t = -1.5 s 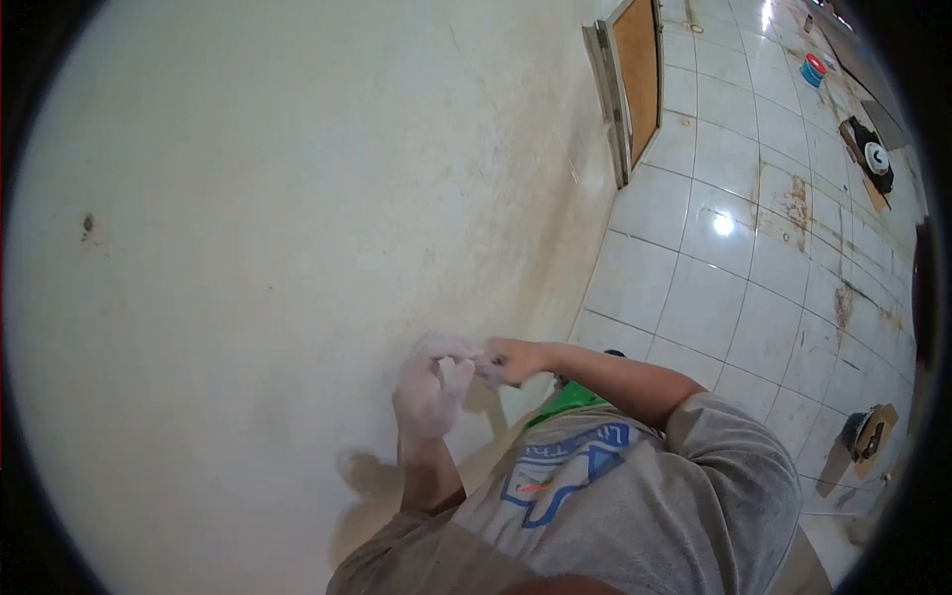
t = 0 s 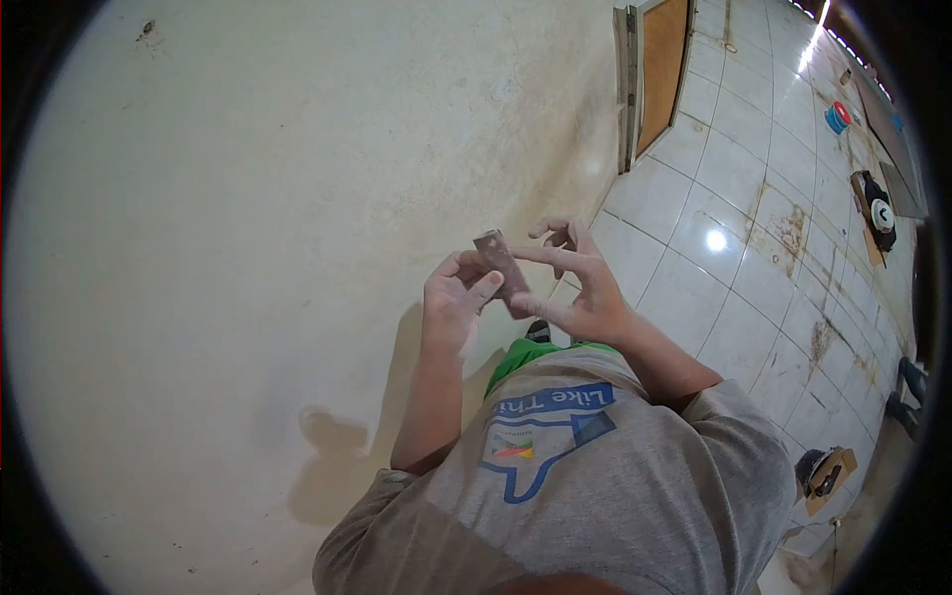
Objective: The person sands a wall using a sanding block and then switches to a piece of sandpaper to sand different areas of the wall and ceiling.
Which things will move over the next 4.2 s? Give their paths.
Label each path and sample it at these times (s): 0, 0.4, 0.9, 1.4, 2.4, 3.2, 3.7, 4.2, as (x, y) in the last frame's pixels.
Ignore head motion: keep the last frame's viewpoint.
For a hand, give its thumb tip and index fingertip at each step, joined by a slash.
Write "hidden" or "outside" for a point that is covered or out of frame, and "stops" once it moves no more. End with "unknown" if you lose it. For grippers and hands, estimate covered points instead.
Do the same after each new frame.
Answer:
folded reddish-brown sandpaper: (503, 272) (494, 281) (511, 202) (466, 191) (486, 176) (544, 99) (539, 99) (484, 147)
left hand: (495, 274)/(489, 259) (484, 278)/(496, 266) (464, 265)/(471, 257) (440, 309)/(449, 306) (449, 276)/(457, 277) (451, 290)/(464, 293) (446, 318)/(457, 319) (420, 315)/(448, 325)
right hand: (520, 313)/(520, 239) (512, 349)/(499, 247) (514, 248)/(517, 187) (462, 218)/(481, 181) (487, 181)/(487, 168) (534, 102)/(545, 99) (531, 101)/(540, 101) (486, 125)/(494, 138)

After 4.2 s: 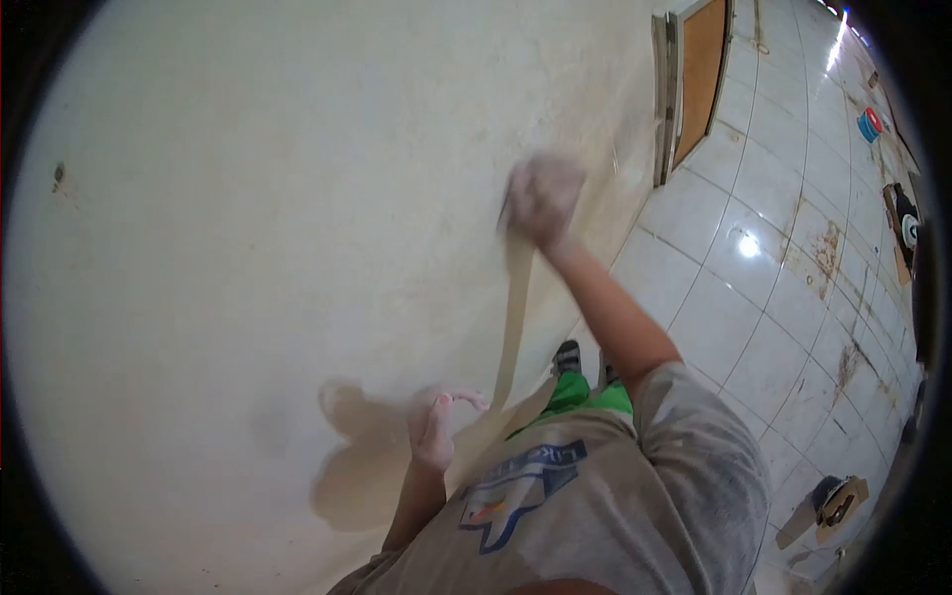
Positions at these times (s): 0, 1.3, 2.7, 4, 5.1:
folded reddish-brown sandpaper: (513, 198) (569, 140) (580, 147) (488, 256) (546, 177)
left hand: (442, 395)/(472, 400) (468, 404)/(476, 388) (443, 384)/(449, 378) (481, 378)/(485, 377) (500, 390)/(500, 385)
right hand: (515, 171)/(525, 186) (580, 132)/(584, 135) (578, 159)/(578, 165) (509, 246)/(504, 241) (567, 174)/(563, 169)

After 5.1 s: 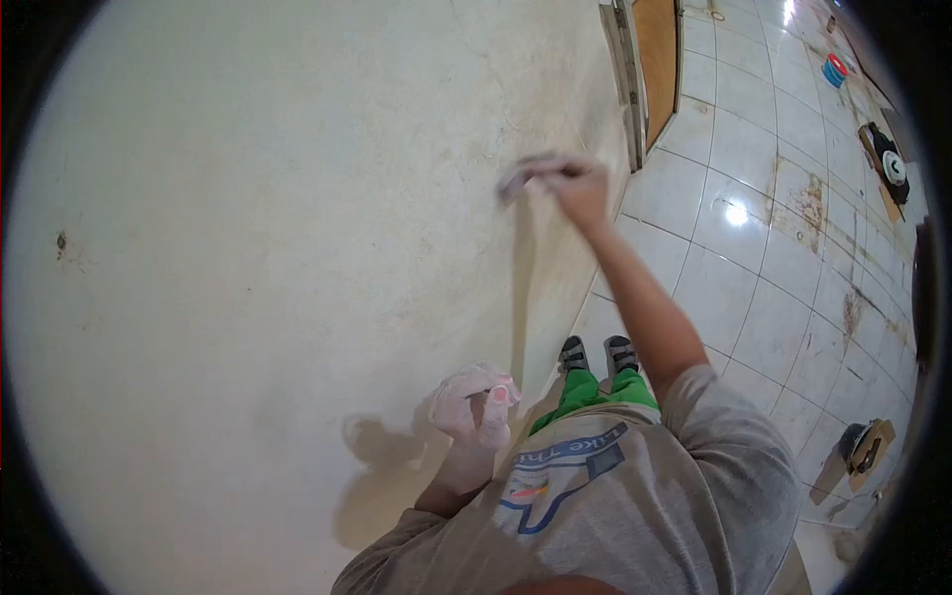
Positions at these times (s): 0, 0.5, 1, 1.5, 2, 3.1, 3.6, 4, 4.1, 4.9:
folded reddish-brown sandpaper: (516, 181) (481, 346) (485, 331) (574, 161) (559, 147) (517, 105) (455, 184) (408, 401) (414, 309) (446, 179)
left hand: (498, 387)/(497, 383) (477, 405)/(476, 401) (469, 421)/(470, 421) (464, 421)/(466, 420) (447, 400)/(451, 400) (389, 450)/(399, 441) (403, 478)/(411, 433) (416, 490)/(436, 435) (415, 497)/(444, 452) (435, 477)/(459, 455)
right hand: (535, 175)/(531, 171) (484, 360)/(482, 354) (498, 323)/(502, 312) (583, 164)/(582, 162) (581, 158)/(578, 157) (536, 110)/(536, 109) (482, 171)/(483, 171) (423, 382)/(430, 371) (433, 291)/(433, 284) (468, 159)/(464, 158)

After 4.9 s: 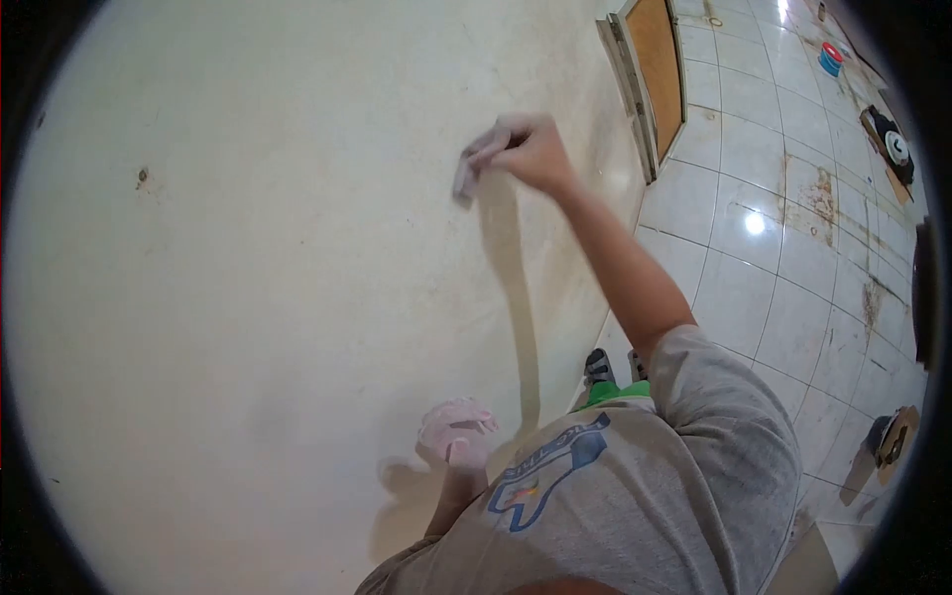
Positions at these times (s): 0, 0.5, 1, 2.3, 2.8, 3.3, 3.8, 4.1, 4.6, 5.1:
folded reddish-brown sandpaper: (469, 176) (512, 97) (514, 347) (540, 346) (554, 315) (496, 235) (496, 223) (476, 304) (460, 309) (597, 398)
left hand: (458, 436)/(483, 421) (492, 422)/(487, 400) (493, 387)/(453, 369) (561, 347)/(534, 316) (560, 332)/(524, 307) (405, 414)/(420, 425) (443, 388)/(452, 401) (428, 385)/(434, 398) (431, 385)/(432, 392) (515, 350)/(507, 341)
right hand: (486, 158)/(482, 157) (520, 102)/(520, 101) (513, 337)/(520, 338) (569, 368)/(560, 329) (563, 355)/(564, 306) (504, 262)/(502, 224) (487, 226)/(509, 189) (484, 330)/(479, 301) (465, 320)/(468, 291) (533, 245)/(542, 241)

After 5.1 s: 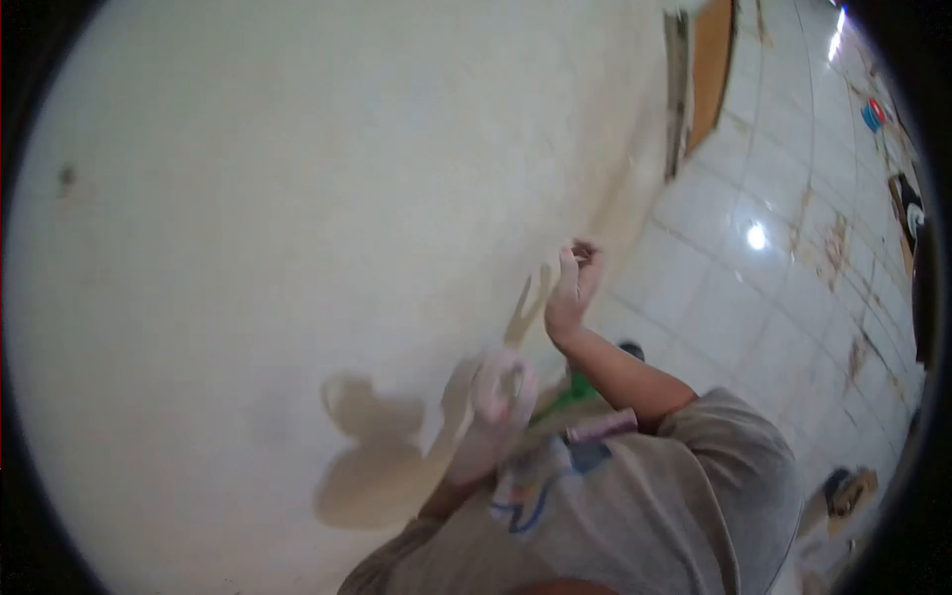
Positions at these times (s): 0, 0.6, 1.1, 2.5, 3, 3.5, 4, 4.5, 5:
folded reddish-brown sandpaper: (601, 427) (640, 395) (587, 342) (597, 327) (605, 347) (614, 369) (566, 343) (556, 355) (559, 363)
left hand: (528, 369)/(522, 359) (620, 402)/(621, 379) (574, 337)/(567, 331) (566, 318)/(556, 290) (580, 336)/(576, 310) (606, 368)/(616, 333) (581, 350)/(572, 322) (571, 354)/(567, 321) (566, 371)/(570, 345)
right hand: (563, 249)/(572, 245) (592, 332)/(588, 340) (615, 351)/(601, 314) (607, 360)/(594, 337) (608, 408)/(598, 338) (623, 394)/(601, 348) (594, 404)/(602, 343) (582, 403)/(573, 363) (575, 406)/(563, 339)

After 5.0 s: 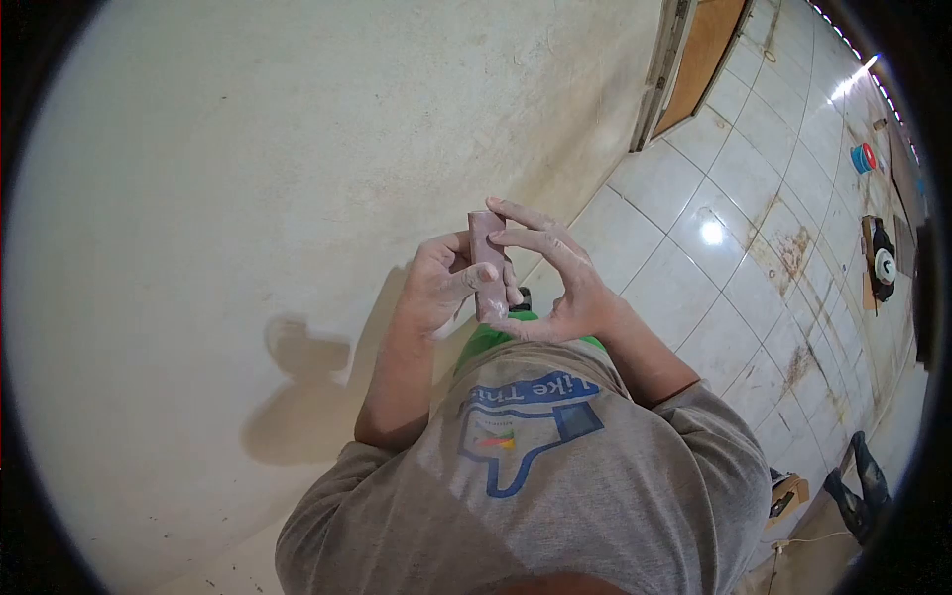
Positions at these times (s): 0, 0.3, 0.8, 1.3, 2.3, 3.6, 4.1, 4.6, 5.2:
folded reddish-brown sandpaper: (488, 265) (478, 257) (473, 235) (479, 229) (449, 168) (466, 250) (500, 271) (512, 284) (525, 157)
left hand: (495, 268)/(503, 252) (465, 250)/(494, 238) (483, 250)/(477, 223) (487, 255)/(487, 234) (422, 274)/(419, 249) (433, 264)/(429, 242) (468, 263)/(477, 258) (485, 264)/(495, 264) (285, 323)/(301, 294)
right hand: (502, 318)/(494, 236) (487, 311)/(475, 231) (479, 286)/(466, 218) (484, 281)/(464, 224) (429, 203)/(448, 153) (457, 304)/(489, 225) (507, 329)/(556, 253) (525, 314)/(525, 294) (528, 173)/(523, 130)

